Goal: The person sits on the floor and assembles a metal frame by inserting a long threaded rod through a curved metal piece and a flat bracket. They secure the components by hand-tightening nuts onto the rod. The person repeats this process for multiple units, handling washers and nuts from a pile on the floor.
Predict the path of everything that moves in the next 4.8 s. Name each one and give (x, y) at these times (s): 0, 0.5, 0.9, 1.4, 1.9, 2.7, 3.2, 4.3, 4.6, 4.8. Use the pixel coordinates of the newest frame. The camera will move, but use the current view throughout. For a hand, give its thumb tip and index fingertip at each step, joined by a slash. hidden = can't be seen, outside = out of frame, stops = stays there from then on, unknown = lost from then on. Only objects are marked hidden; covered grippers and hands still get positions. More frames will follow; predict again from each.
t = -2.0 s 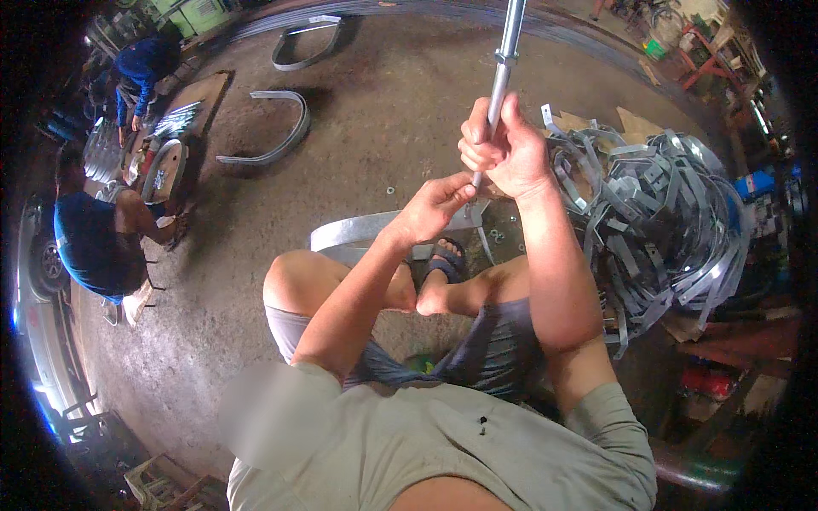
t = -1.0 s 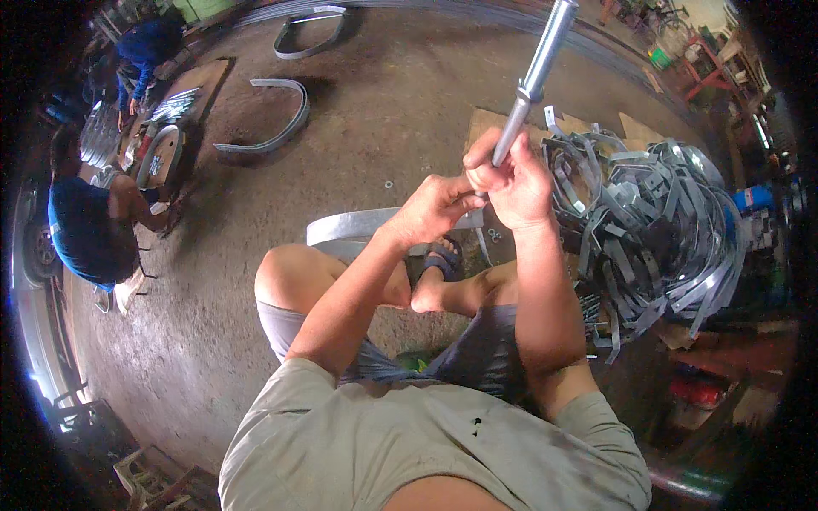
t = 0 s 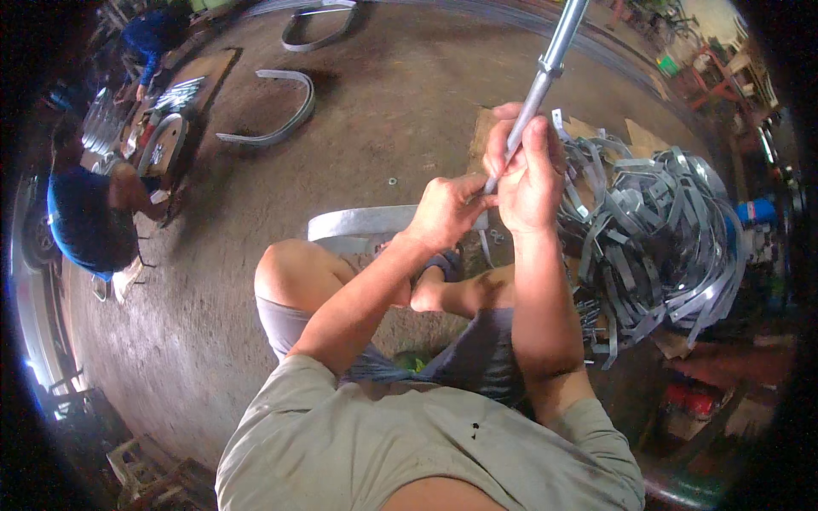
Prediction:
long threaded steel rod: (525, 118) (520, 131) (519, 132) (506, 107) (513, 109) (522, 107) (538, 144) (539, 126) (559, 158) (541, 113)
steel hex nut: (487, 194) (481, 200) (481, 203) (476, 196) (478, 201) (483, 192) (493, 205) (494, 196) (505, 201) (495, 196)
left hand: (493, 201)/(487, 189) (484, 208)/(484, 192) (484, 210)/(481, 203) (482, 200)/(478, 192) (491, 209)/(486, 198) (482, 196)/(486, 187) (495, 213)/(494, 206) (500, 202)/(496, 194) (506, 213)/(501, 202) (507, 205)/(499, 194)
right hand: (535, 126)/(494, 120) (534, 136)/(496, 132) (533, 137)/(490, 143) (512, 119)/(480, 133) (525, 128)/(488, 129) (527, 118)/(500, 119) (543, 160)/(515, 190) (560, 131)/(524, 144) (578, 144)/(527, 157) (575, 120)/(527, 122)

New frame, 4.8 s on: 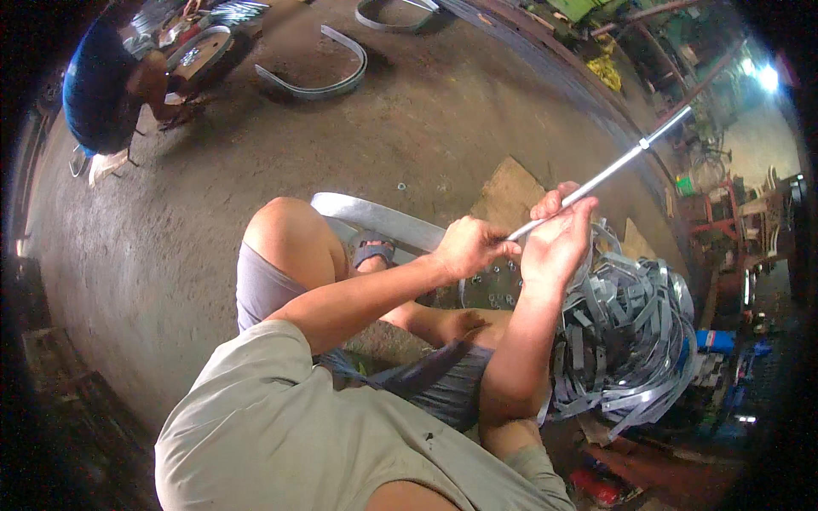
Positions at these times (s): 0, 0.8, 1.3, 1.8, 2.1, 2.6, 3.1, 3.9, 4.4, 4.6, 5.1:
long threaded steel rod: (585, 189) (618, 263) (604, 233) (502, 224) (476, 224) (474, 235) (481, 245) (512, 206) (514, 209) stops
U-shaped flat metal strap: (345, 208) (348, 207) (349, 196) (352, 205) (378, 214) (432, 218) (458, 215) (474, 234) stops
steel hex nut: (505, 241) (560, 259) hidden hidden hidden (529, 288) (540, 290) hidden hidden hidden hidden
small metal washer: hidden hidden hidden hidden hidden hidden hidden (488, 94) (498, 121) (500, 127) (517, 129)
left hand: (514, 254)/(508, 241) (438, 263)/(457, 231) (443, 247)/(462, 214) (431, 241)/(453, 211) (425, 248)/(437, 229) (410, 245)/(408, 240) (421, 264)/(421, 256) (488, 101)/(486, 95) (499, 115)/(497, 123) (501, 122)/(501, 129) (518, 130)/(517, 132)
right hand: (611, 208)/(569, 191) (668, 278)/(633, 257) (605, 221)/(588, 231) (483, 228)/(496, 234) (462, 233)/(471, 236) (463, 244)/(472, 242) (473, 256)/(480, 254) (509, 214)/(508, 222) stops

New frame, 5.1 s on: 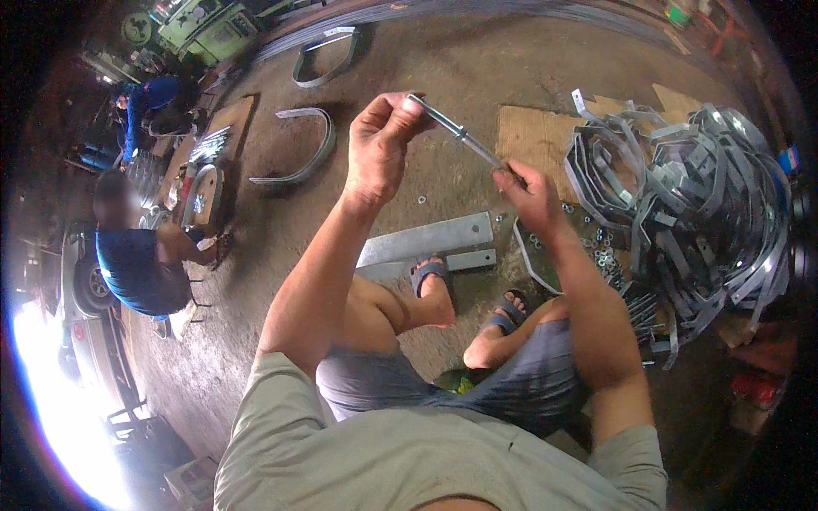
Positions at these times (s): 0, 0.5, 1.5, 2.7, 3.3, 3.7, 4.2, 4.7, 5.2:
long threaded steel rod: (501, 166) (514, 166) (469, 231) (443, 215) (442, 208) (421, 220) (417, 222) (419, 223) (425, 214)
U-shaped flat metal strap: (381, 249) (381, 249) (315, 245) (303, 239) (302, 239) (299, 246) (294, 250) (295, 255) (295, 259)
left hand: (411, 101)/(419, 102) (475, 212)/(465, 158) (425, 206)/(425, 178) (396, 209)/(399, 178) (391, 212)/(390, 184) (378, 226)/(377, 196) (374, 229)/(372, 200) (381, 232)/(375, 203) (385, 224)/(370, 207)
right hand: (497, 175)/(506, 180) (505, 173)/(502, 173) (461, 211)/(467, 232) (438, 207)/(450, 229) (436, 203)/(441, 214) (416, 213)/(427, 231) (412, 214)/(422, 232) (412, 212)/(417, 228) (407, 214)/(408, 214)

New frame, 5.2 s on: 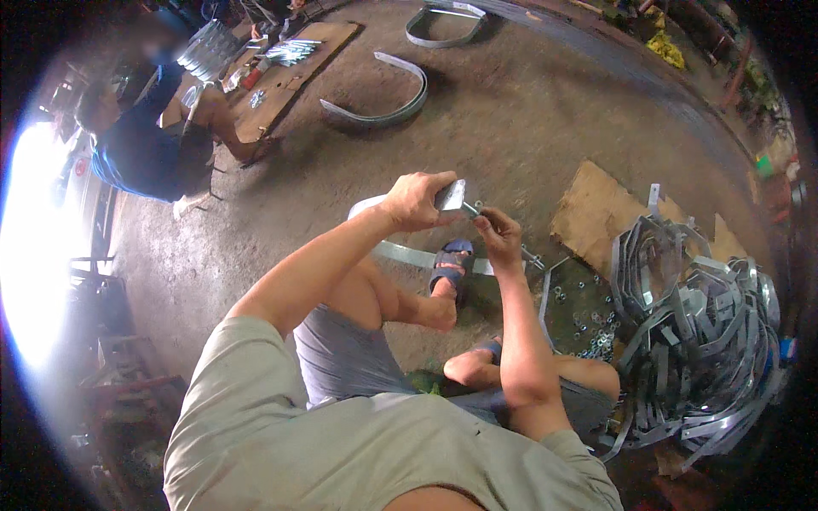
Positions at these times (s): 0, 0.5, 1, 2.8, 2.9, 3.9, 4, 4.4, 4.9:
long threaded steel rod: (491, 225) (474, 220) (477, 219) (478, 225) (473, 223) (474, 221) (473, 214) (485, 219) (477, 234)
U-shaped flat metal strap: (360, 207) (357, 206) (359, 203) (371, 197) (369, 196) (373, 197) (372, 195) (378, 197) (383, 216)
left hand: (456, 216)/(448, 192) (438, 216)/(444, 189) (440, 204)/(445, 184) (443, 208)/(445, 191) (440, 208)/(442, 191) (440, 207)/(441, 191) (440, 205)/(441, 188) (449, 204)/(446, 173) (466, 244)/(470, 205)
right hand: (476, 216)/(475, 216) (464, 216)/(465, 229) (467, 210)/(465, 210) (468, 213)/(466, 221) (465, 212)/(462, 220) (466, 208)/(460, 210) (467, 208)/(464, 208) (476, 213)/(473, 209) (473, 211)/(466, 216)

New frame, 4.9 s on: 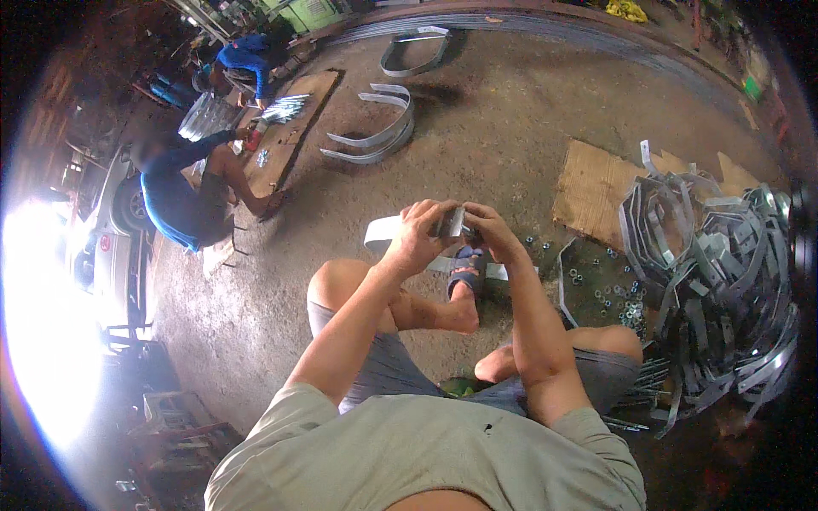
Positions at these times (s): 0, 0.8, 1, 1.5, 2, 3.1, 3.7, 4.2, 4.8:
left hand: (458, 242)/(453, 205) (481, 231)/(477, 233) (473, 215)/(471, 217) (464, 224)/(465, 224) (476, 233)/(475, 232) (462, 227)/(464, 235) (453, 217)/(458, 221) (455, 213)/(459, 216) (447, 211)/(450, 210)
right hand: (461, 212)/(457, 218) (484, 204)/(478, 218) (494, 216)/(485, 228) (484, 212)/(480, 233) (485, 216)/(477, 238) (477, 220)/(474, 237) (479, 220)/(477, 242) (475, 219)/(473, 243) (469, 233)/(467, 240)

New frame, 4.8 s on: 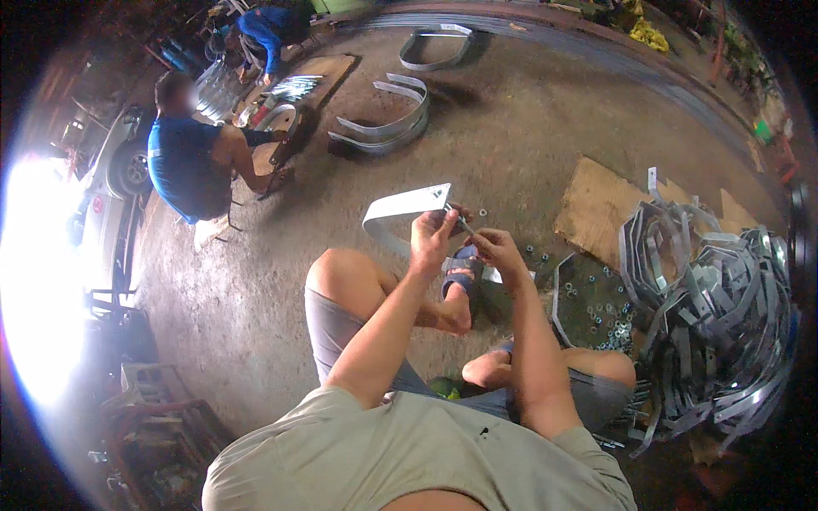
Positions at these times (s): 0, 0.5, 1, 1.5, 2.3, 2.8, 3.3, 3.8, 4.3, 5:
long threaded steel rod: (470, 230) (486, 230) (477, 233) (475, 232) (483, 238) (485, 234) (494, 241) (469, 222) (432, 195) (406, 210)
U-shaped flat metal strap: (377, 211) (385, 216) (381, 215) (381, 215) (389, 212) (407, 218) (415, 224) (425, 252) (397, 255) (401, 244)
steel hex nut: hidden hidden hidden hidden hidden (532, 264) (524, 258) (516, 252) (482, 220) (457, 235)
left hand: (455, 210)/(458, 210) (469, 221)/(469, 219) (470, 216)/(475, 219) (462, 217)/(465, 217) (466, 215)/(465, 211) (466, 215)/(467, 216) (486, 227)/(485, 224) (422, 188)/(424, 183) (374, 158)/(383, 156) (336, 169)/(345, 170)
right hand: (473, 235)/(470, 243) (488, 219)/(483, 237) (481, 215)/(477, 237) (480, 221)/(478, 237) (487, 218)/(483, 232) (496, 212)/(488, 225) (507, 220)/(499, 227) (541, 259)/(549, 265) (502, 235)/(511, 232) (503, 234)/(508, 235)

